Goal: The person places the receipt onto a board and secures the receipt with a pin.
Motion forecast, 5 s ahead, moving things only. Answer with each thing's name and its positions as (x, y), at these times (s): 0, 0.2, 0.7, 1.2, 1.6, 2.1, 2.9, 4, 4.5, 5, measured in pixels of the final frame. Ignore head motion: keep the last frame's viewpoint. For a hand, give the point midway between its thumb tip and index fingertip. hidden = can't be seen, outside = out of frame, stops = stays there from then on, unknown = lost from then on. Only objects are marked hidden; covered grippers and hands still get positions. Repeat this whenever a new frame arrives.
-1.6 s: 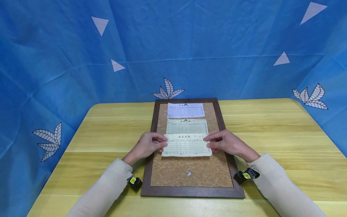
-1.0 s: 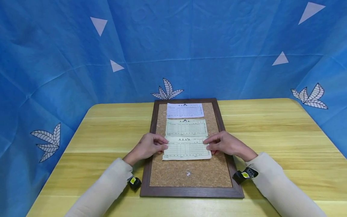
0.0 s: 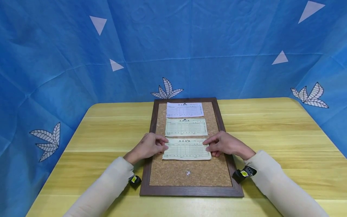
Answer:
right hand: (205, 146) (205, 146) (205, 146) (205, 146) (206, 146) (207, 147) (224, 143) (247, 147) (249, 150) (248, 150)

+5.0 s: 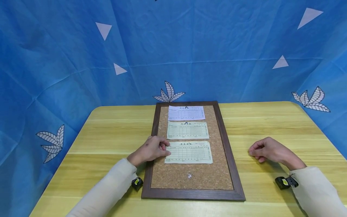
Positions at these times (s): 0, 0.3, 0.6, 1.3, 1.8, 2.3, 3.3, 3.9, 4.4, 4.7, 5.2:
small metal pushpin: (249, 153) (246, 152) (243, 151) (236, 149) (230, 147) (225, 146) (214, 144) (209, 143) (204, 142) (201, 141) (198, 140)
right hand: (250, 153) (247, 151) (244, 150) (237, 148) (231, 145) (225, 144) (215, 144) (210, 143) (206, 141) (203, 141) (199, 138)

